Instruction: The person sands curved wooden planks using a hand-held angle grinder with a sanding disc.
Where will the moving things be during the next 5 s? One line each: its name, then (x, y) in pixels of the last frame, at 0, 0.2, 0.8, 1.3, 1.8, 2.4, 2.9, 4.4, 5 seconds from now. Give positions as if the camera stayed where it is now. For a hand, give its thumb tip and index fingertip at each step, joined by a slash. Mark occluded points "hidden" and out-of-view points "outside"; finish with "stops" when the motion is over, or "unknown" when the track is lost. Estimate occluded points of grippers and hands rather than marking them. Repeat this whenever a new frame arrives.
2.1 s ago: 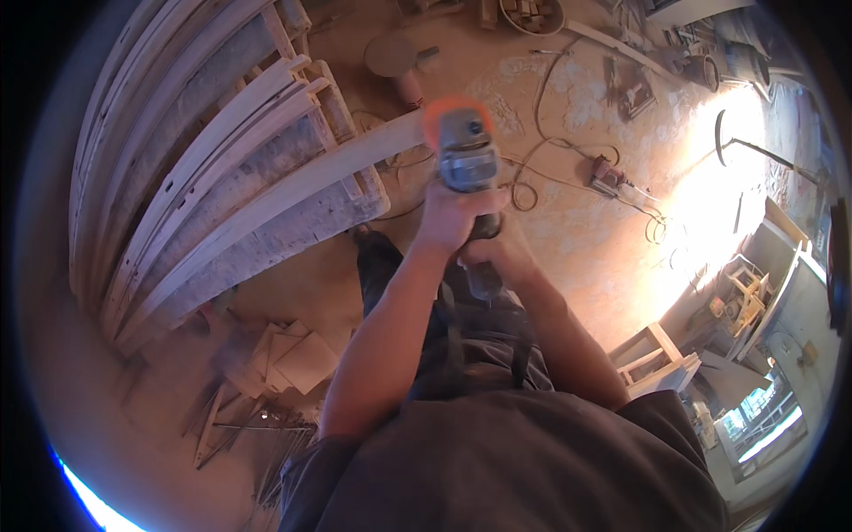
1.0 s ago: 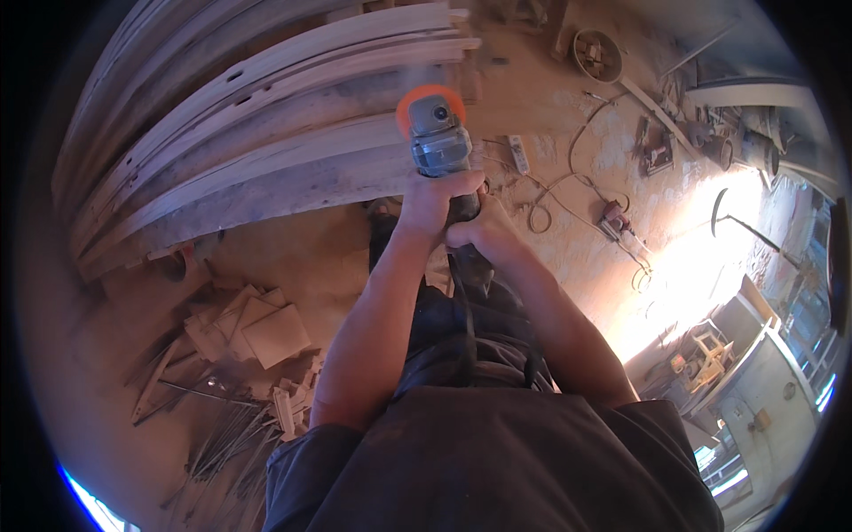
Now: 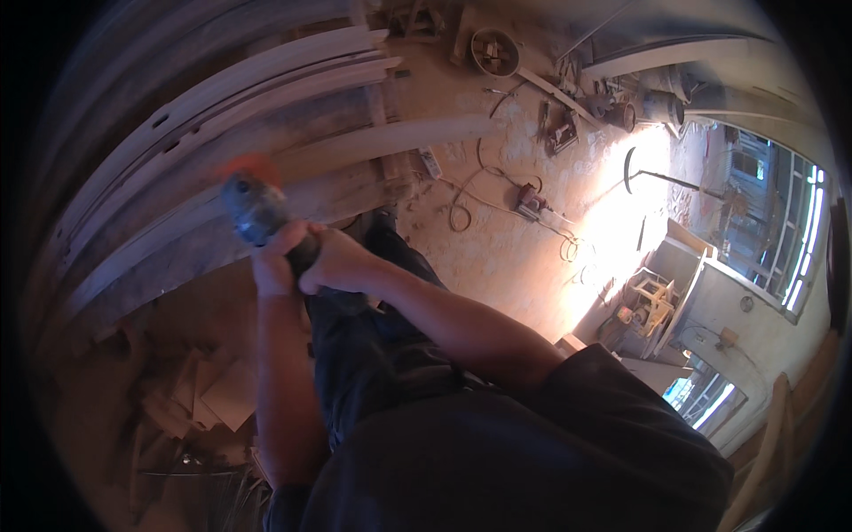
angle grinder with orange sanding disc: (273, 229) (402, 190) (414, 174) (127, 296) (133, 314) (241, 257) (87, 338) (327, 256) (167, 293)
left hand: (294, 230)/(304, 224) (435, 201)/(425, 194) (443, 184)/(433, 181) (136, 295)/(141, 286) (133, 311)/(143, 304) (256, 266)/(256, 254) (89, 339)/(94, 327) (118, 274)/(111, 247) (178, 315)/(188, 299)
right hand: (306, 287)/(300, 248) (420, 260)/(407, 236) (416, 239)/(406, 225) (148, 346)/(146, 309) (153, 356)/(152, 318) (241, 317)/(239, 305) (99, 377)/(99, 346) (309, 301)/(308, 287) (179, 352)/(177, 334)

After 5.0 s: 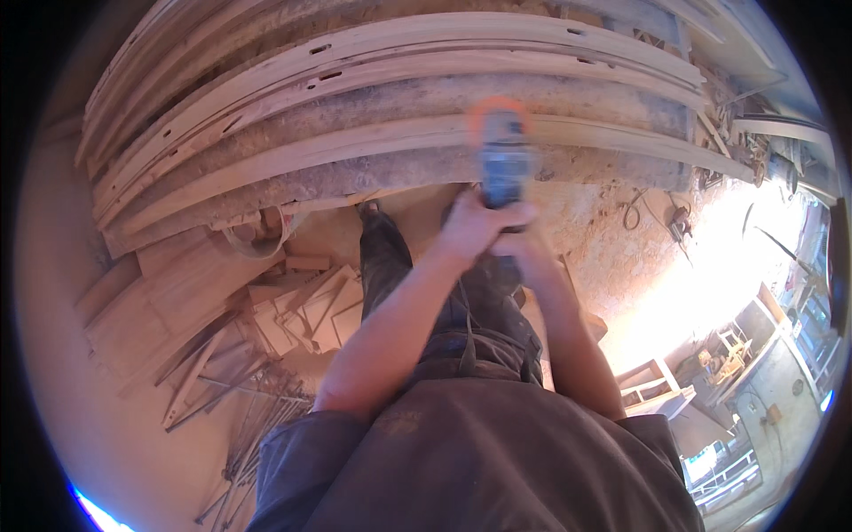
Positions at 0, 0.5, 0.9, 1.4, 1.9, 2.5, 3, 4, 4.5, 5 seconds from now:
angle grinder with orange sanding disc: (503, 180) (448, 187) (315, 203) (261, 222) (433, 197) (263, 221) (349, 211) (576, 189) (306, 194) (371, 183)
left hand: (526, 206)/(516, 196) (481, 219)/(474, 206) (335, 219)/(339, 210) (273, 221)/(283, 216) (458, 221)/(452, 210) (276, 225)/(279, 219) (355, 237)/(358, 224) (320, 148)/(323, 109) (332, 197)/(345, 189) (397, 209)/(396, 200)
right hand: (493, 246)/(489, 227) (449, 258)/(446, 239) (329, 263)/(336, 249) (273, 266)/(284, 239) (422, 260)/(424, 242) (270, 266)/(281, 249) (335, 274)/(340, 255) (551, 217)/(540, 207) (315, 247)/(321, 229) (353, 247)/(358, 231)

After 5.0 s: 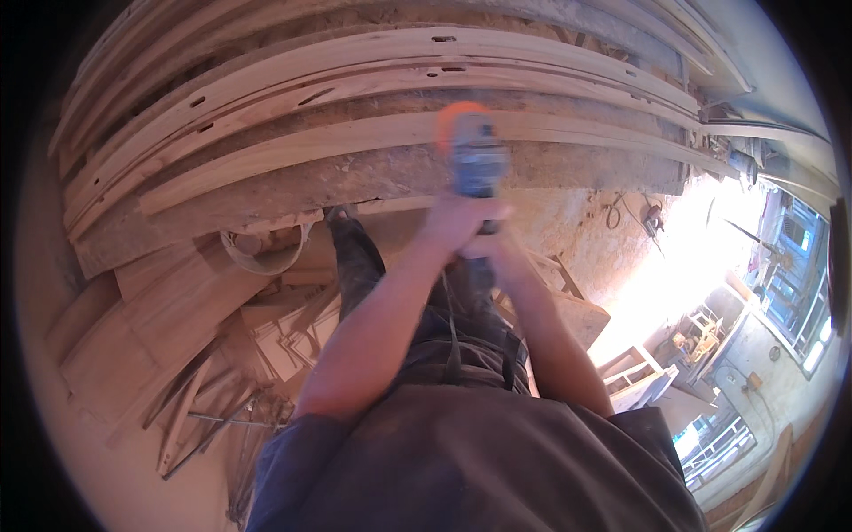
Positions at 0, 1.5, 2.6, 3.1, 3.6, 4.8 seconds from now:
angle grinder with orange sanding disc: (474, 184) (222, 233) (213, 230) (299, 219) (504, 192) (201, 234)
left hand: (501, 210)/(488, 202) (219, 222)/(234, 216) (213, 219)/(224, 218) (311, 213)/(317, 212) (529, 202)/(514, 196) (198, 223)/(211, 223)
right hand: (463, 246)/(459, 230) (244, 279)/(242, 258) (225, 280)/(227, 243) (316, 277)/(324, 235) (488, 252)/(480, 236) (216, 280)/(220, 245)

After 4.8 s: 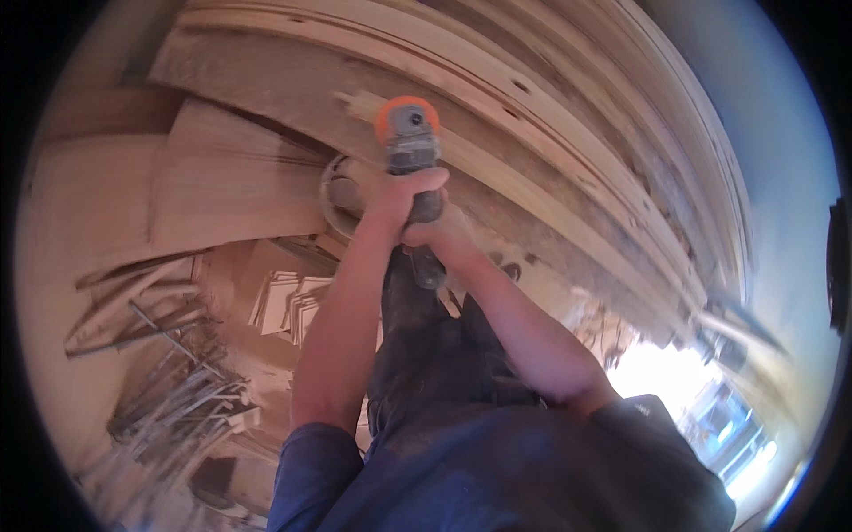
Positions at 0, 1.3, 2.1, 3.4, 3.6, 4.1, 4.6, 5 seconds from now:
angle grinder with orange sanding disc: (417, 180) (636, 320) (673, 363) (631, 333) (616, 307) (491, 212) (278, 92) (277, 96)
long wooden plank: (566, 223) (566, 223) (577, 245) (567, 208) stops
left hand: (437, 173)/(438, 182) (640, 332)/(636, 326) (651, 311)/(665, 299) (618, 321)/(611, 313) (625, 322)/(614, 314) (518, 221)/(508, 218) (287, 70)/(294, 77) (289, 74)/(297, 82)
right hand: (404, 235)/(410, 200) (625, 351)/(624, 331) (666, 366)/(662, 362) (616, 357)/(608, 346) (599, 334)/(590, 323) (486, 270)/(482, 251) (275, 130)/(278, 117) (275, 139)/(278, 133)

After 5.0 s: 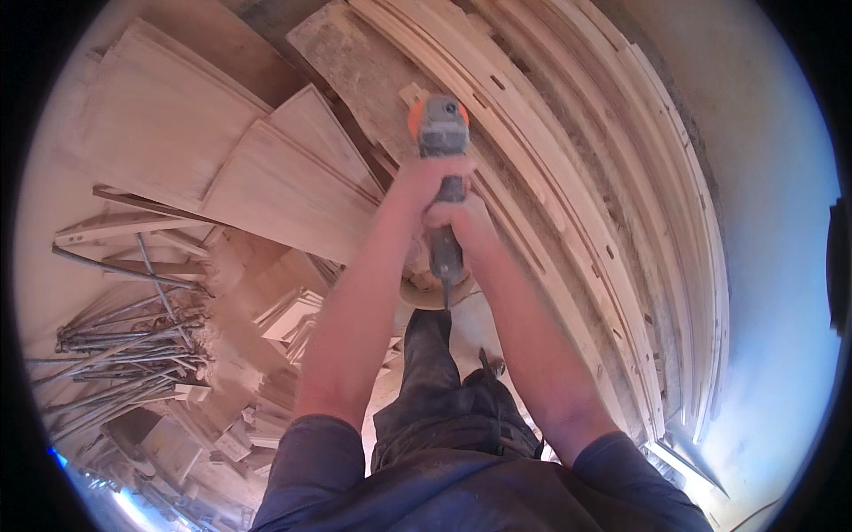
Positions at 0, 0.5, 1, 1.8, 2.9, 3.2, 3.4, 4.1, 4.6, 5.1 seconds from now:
angle grinder with orange sanding disc: (443, 170) (464, 214) (530, 313) (512, 309) (515, 293) (533, 313) (508, 260) (453, 181) (538, 336) (572, 411)
left hand: (466, 159)/(461, 165) (489, 211)/(481, 218) (551, 324)/(543, 321) (531, 320)/(527, 317) (535, 309)/(528, 306) (555, 324)/(545, 318) (530, 267)/(522, 268) (478, 171)/(474, 179) (553, 343)/(545, 341) (577, 419)/(573, 413)
right hand: (429, 214)/(427, 204) (446, 262)/(445, 246) (507, 355)/(508, 337) (498, 359)/(499, 321) (499, 346)/(498, 326) (515, 363)/(511, 345) (494, 309)/(490, 295) (440, 227)/(438, 211) (514, 373)/(518, 347) (549, 437)/(549, 426)

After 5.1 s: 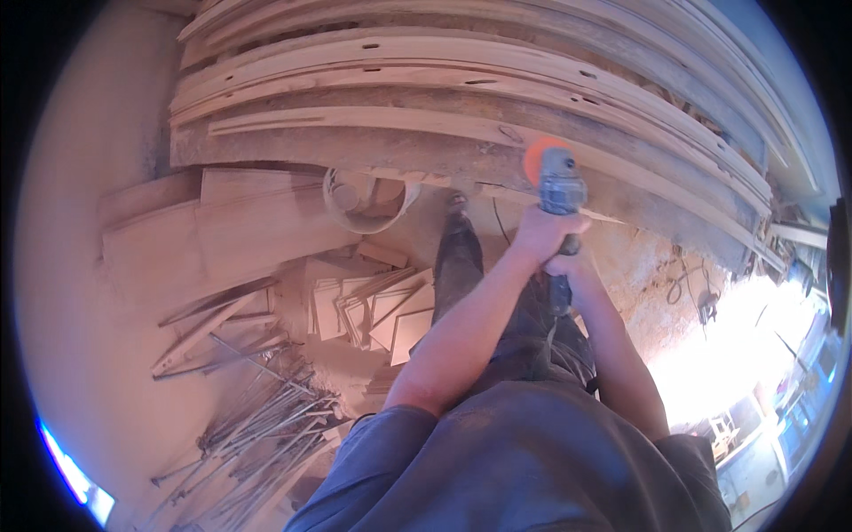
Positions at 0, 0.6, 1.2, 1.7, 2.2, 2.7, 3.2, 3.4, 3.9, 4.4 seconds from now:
angle grinder with orange sanding disc: (560, 213) (390, 166) (395, 161) (555, 203) (617, 228) (596, 226) (430, 162) (430, 162) (590, 213) (694, 254)
left hand: (579, 219)/(570, 215) (411, 161)/(417, 166) (413, 149)/(420, 157) (581, 206)/(577, 209) (634, 234)/(627, 235) (615, 230)/(608, 228) (439, 140)/(441, 142) (429, 139)/(433, 142) (604, 206)/(603, 211) (712, 265)/(706, 263)
right hand: (546, 264)/(545, 251) (400, 219)/(404, 196) (401, 209)/(405, 193) (552, 257)/(552, 232) (613, 280)/(607, 258) (591, 281)/(588, 264) (446, 202)/(447, 193) (438, 203)/(439, 193) (597, 264)/(586, 239) (687, 298)/(682, 281)

